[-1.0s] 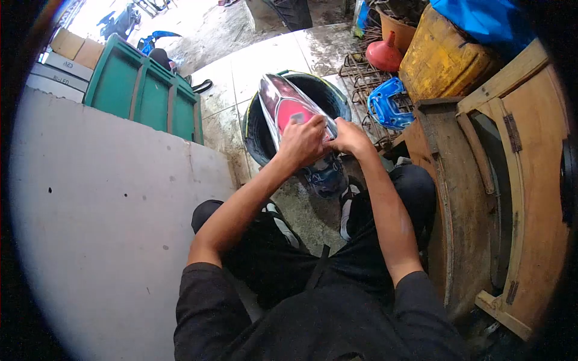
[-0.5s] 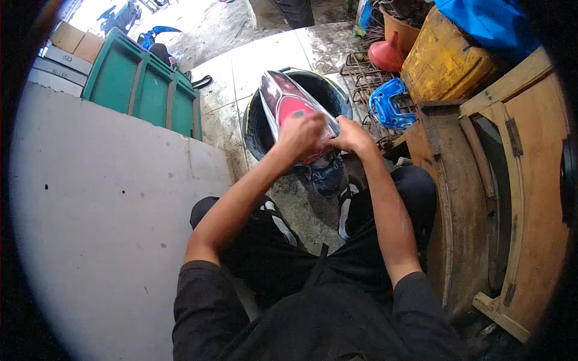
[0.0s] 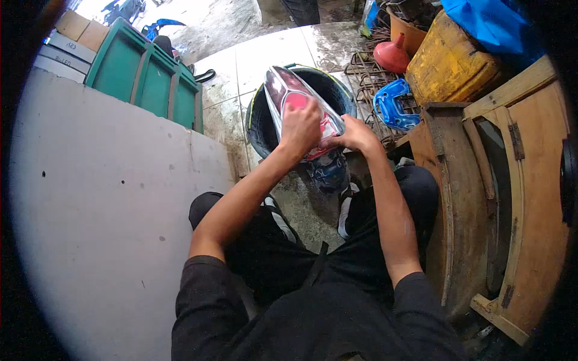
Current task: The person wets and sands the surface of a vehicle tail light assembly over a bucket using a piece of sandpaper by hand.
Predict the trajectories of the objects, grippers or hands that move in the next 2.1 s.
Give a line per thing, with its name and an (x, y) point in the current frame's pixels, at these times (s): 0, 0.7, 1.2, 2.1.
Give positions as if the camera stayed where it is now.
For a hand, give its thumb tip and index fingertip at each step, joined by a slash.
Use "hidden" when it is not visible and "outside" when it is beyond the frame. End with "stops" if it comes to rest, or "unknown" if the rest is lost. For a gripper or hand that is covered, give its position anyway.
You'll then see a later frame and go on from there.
left hand: (320, 121)/(314, 114) (315, 118)/(313, 106) (320, 128)/(327, 114) (303, 106)/(304, 93)

